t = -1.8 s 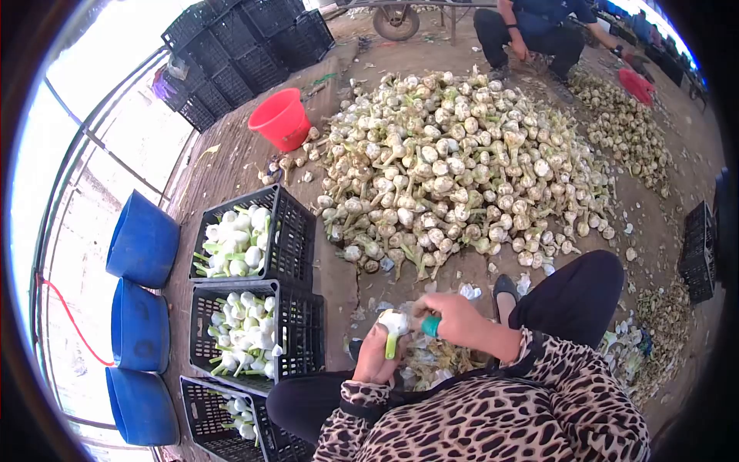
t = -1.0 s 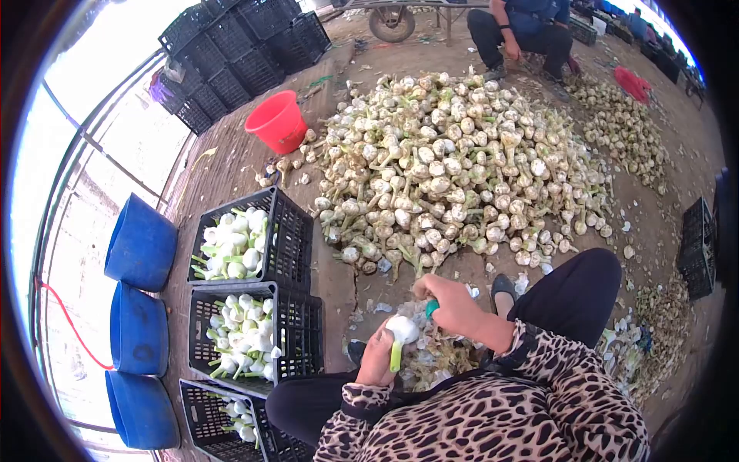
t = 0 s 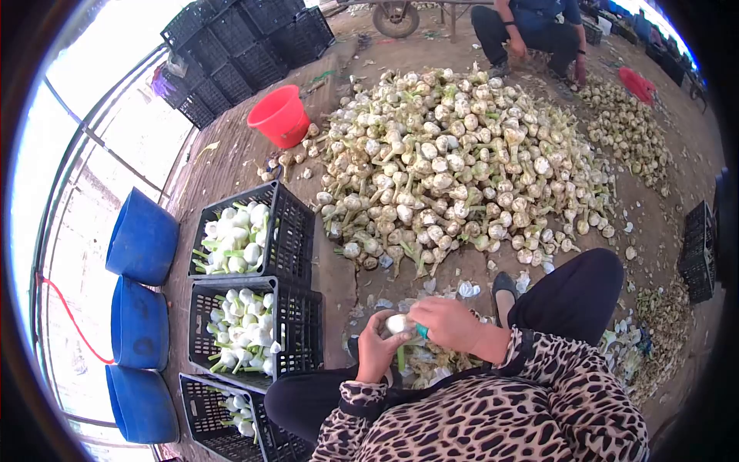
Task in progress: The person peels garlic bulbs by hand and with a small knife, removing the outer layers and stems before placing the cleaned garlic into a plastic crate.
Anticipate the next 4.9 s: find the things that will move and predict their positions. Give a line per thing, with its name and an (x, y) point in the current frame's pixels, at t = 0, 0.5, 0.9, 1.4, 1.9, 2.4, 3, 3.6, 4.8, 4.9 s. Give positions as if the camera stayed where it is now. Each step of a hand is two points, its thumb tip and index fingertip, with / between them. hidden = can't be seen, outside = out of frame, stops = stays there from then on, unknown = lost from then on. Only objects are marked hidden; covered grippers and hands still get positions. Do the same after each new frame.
small knife with teal handle: (421, 330) (440, 308) (427, 334) (428, 329) (432, 334) (462, 293) (471, 243) (434, 282) (438, 313) (435, 317)
garlic bulb with green stem: (398, 326) (405, 329) (401, 327) (376, 341) (199, 357) hidden hidden hidden hidden hidden
garlic bulb with green stem: hidden hidden hidden hidden hidden hidden (491, 227) (400, 291) (407, 311) (407, 314)
left hand: (411, 334)/(393, 315) (419, 344)/(400, 314) (416, 340)/(397, 313) (369, 347)/(368, 317) (191, 362)/(202, 347) (377, 299)/(388, 297) (385, 292)/(401, 295) (406, 301)/(401, 285) (388, 307)/(408, 300) (386, 304)/(415, 303)
right hand: (421, 328)/(412, 318) (438, 307)/(433, 297) (424, 332)/(414, 322) (435, 328)/(422, 321) (442, 337)/(432, 335) (462, 290)/(460, 281) (473, 243)/(483, 231) (417, 280)/(417, 281) (421, 311)/(417, 294) (423, 317)/(419, 305)

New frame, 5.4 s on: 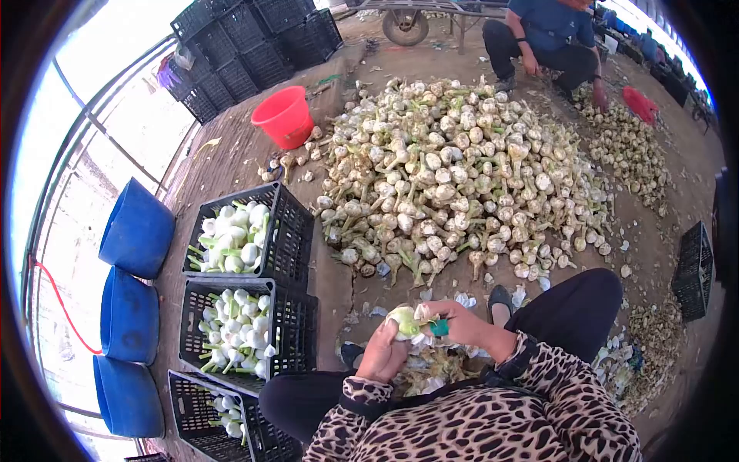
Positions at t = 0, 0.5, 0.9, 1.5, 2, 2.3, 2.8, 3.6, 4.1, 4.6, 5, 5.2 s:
small knife with teal handle: (438, 328) (481, 266) (421, 329) (443, 305) (425, 340) (421, 341) (425, 339) (433, 323) (441, 337) (457, 314) (499, 254) (490, 242)
garlic bulb with green stem: (404, 322) (403, 333) (391, 324) (415, 351) (400, 333) (400, 336) (399, 333) (399, 333) (211, 395) hidden hidden hidden
left hand: (392, 320)/(408, 307) (392, 340)/(400, 314) (388, 325)/(393, 311) (419, 359)/(416, 333) (409, 340)/(402, 323) (410, 345)/(403, 328) (412, 342)/(399, 323) (410, 346)/(394, 314) (201, 404)/(203, 388) (370, 312)/(375, 305) (408, 308)/(408, 303) (410, 306)/(410, 301)
right hand: (421, 332)/(412, 323) (470, 257)/(456, 251) (419, 323)/(412, 309) (448, 298)/(446, 294) (423, 337)/(418, 327) (423, 334)/(421, 326) (424, 336)/(418, 324) (435, 319)/(428, 309) (438, 339)/(432, 332) (458, 313)/(454, 312) (499, 253)/(501, 255) (491, 242)/(491, 245)

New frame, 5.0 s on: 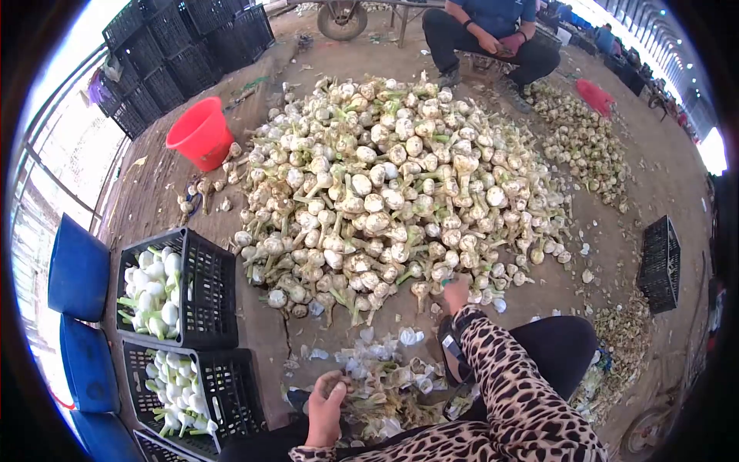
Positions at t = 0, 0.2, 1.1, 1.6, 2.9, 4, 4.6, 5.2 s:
small knife with teal handle: (446, 283) (435, 273) (350, 408) (361, 420) (386, 385) hidden (353, 438) (358, 443)
garlic bulb with green stem: (441, 273) (432, 273) (326, 408) (326, 418) (324, 418) (325, 429) (321, 425) (332, 428)
left hand: (340, 385)/(340, 376) (343, 383)/(343, 373) (345, 424)/(309, 396) (327, 437)/(312, 403) (311, 427)/(325, 405) (315, 442)/(324, 414) (315, 439)/(321, 411) (347, 441)/(319, 418)
right hand: (446, 282)/(449, 282) (436, 274)/(437, 277) (331, 404)/(337, 407) (341, 422)/(337, 411) (379, 372)/(371, 360) (383, 390)/(377, 379) (355, 429)/(342, 423) (351, 440)/(342, 435)

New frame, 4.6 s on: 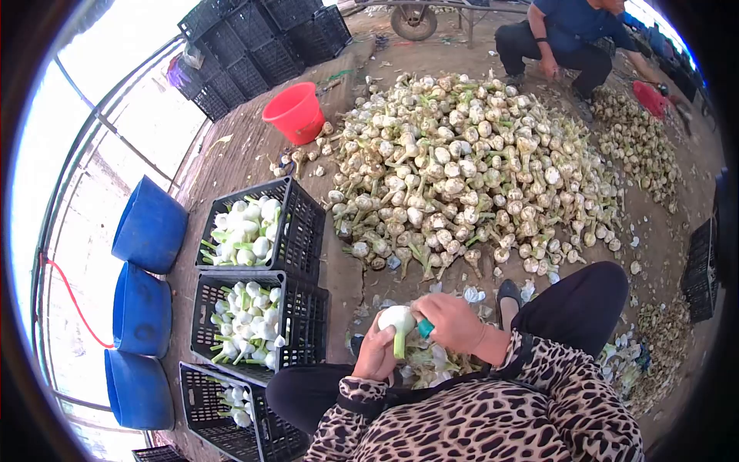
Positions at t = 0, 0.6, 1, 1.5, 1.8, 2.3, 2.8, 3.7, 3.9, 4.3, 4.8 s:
small knife with teal handle: (424, 327) (427, 333) (418, 345) (421, 343) (424, 328) (446, 333) (475, 265) (431, 304) (433, 299) (429, 309) (438, 316)
garlic bulb with green stem: (396, 322) (403, 331) (396, 336) (396, 339) (401, 339) hidden hidden hidden hidden hidden hidden
garlic bulb with green stem: hidden hidden hidden hidden hidden hidden (473, 254) (398, 289) (407, 300) (406, 311) (404, 315)
left hand: (390, 327)/(398, 310) (414, 346)/(395, 317) (409, 347)/(392, 318) (406, 351)/(390, 322) (409, 351)/(394, 324) (210, 392)/(184, 377) (429, 304)/(427, 297) (404, 301)/(393, 284) (419, 318)/(394, 289) (422, 327)/(393, 299) (384, 308)/(405, 302)
right hand: (427, 319)/(419, 307) (422, 329)/(416, 323) (415, 342)/(408, 332) (416, 338)/(413, 325) (428, 321)/(424, 311) (458, 340)/(449, 340) (476, 262)/(477, 257) (415, 294)/(420, 278) (417, 292)/(421, 300) (414, 303)/(415, 304) (423, 314)/(420, 304)

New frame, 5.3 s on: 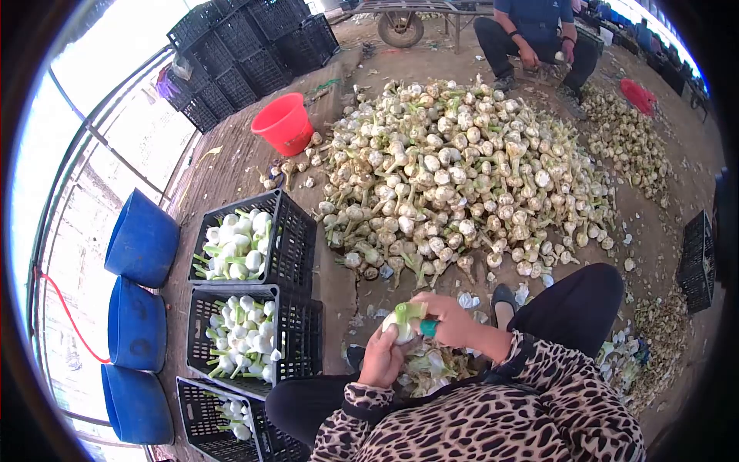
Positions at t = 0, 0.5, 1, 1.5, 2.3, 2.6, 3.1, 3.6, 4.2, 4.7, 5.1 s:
small knife with teal handle: (427, 328) (454, 287) (426, 330) (417, 333) (421, 328) (418, 334) (444, 308) (433, 308) (442, 343) (458, 313) (461, 268)
garlic bulb with green stem: (400, 326) (406, 332) (390, 325) (387, 325) (391, 326) (391, 327) (411, 342) (418, 346) (205, 400) hidden hidden
left hand: (392, 325)/(401, 312) (397, 343)/(405, 317) (376, 325)/(392, 314) (383, 328)/(387, 312) (389, 330)/(390, 315) (392, 330)/(386, 315) (414, 353)/(412, 330) (430, 364)/(418, 323) (220, 404)/(193, 390) (388, 314)/(382, 294) (420, 311)/(416, 301)
right hand: (412, 324)/(407, 313) (439, 284)/(434, 275) (418, 322)/(409, 303) (419, 331)/(412, 320) (417, 325)/(411, 316) (419, 328)/(415, 319) (447, 304)/(444, 297) (431, 307)/(426, 296) (448, 343)/(437, 342) (457, 310)/(453, 309) (463, 267)/(461, 270)

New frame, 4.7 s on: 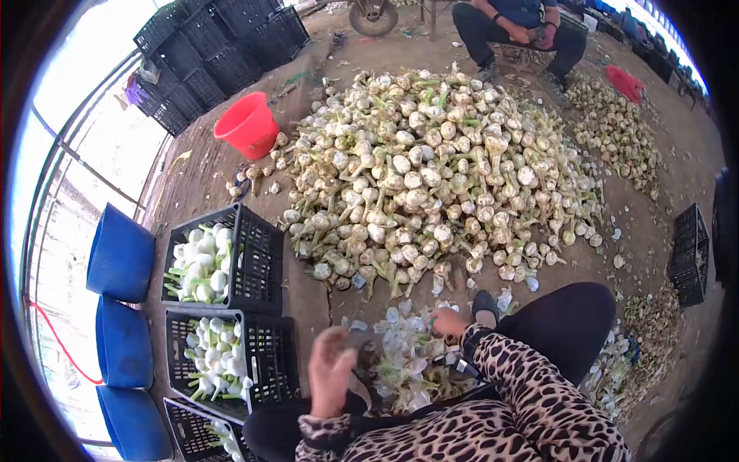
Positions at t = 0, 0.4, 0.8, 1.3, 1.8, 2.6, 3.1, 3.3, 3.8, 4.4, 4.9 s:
small knife with teal handle: (435, 327) (437, 276) (413, 312) (404, 312) (392, 312) (387, 372) (392, 380) (401, 363) (398, 362) (387, 368) (392, 367)
garlic bulb with green stem: hidden hidden hidden hidden (384, 309) (377, 363) (375, 368) (383, 361) (357, 368) (358, 370) (362, 365)
left hand: (348, 353)/(341, 332) (388, 338)/(385, 325) (374, 341)/(365, 326) (350, 346)/(342, 333) (357, 343)/(355, 331) (369, 380)/(374, 369) (372, 385)/(377, 384) (359, 380)/(363, 386) (367, 386)/(344, 355) (368, 388)/(346, 357) (340, 367)/(360, 354)
right hand: (434, 324)/(430, 323) (440, 275)/(438, 278) (412, 319)/(414, 318) (418, 295)/(418, 285) (380, 311)/(383, 304) (366, 373)/(370, 349) (370, 385)/(370, 355) (377, 370)/(375, 344) (374, 363)/(376, 331) (369, 368)/(371, 355) (376, 363)/(372, 348)

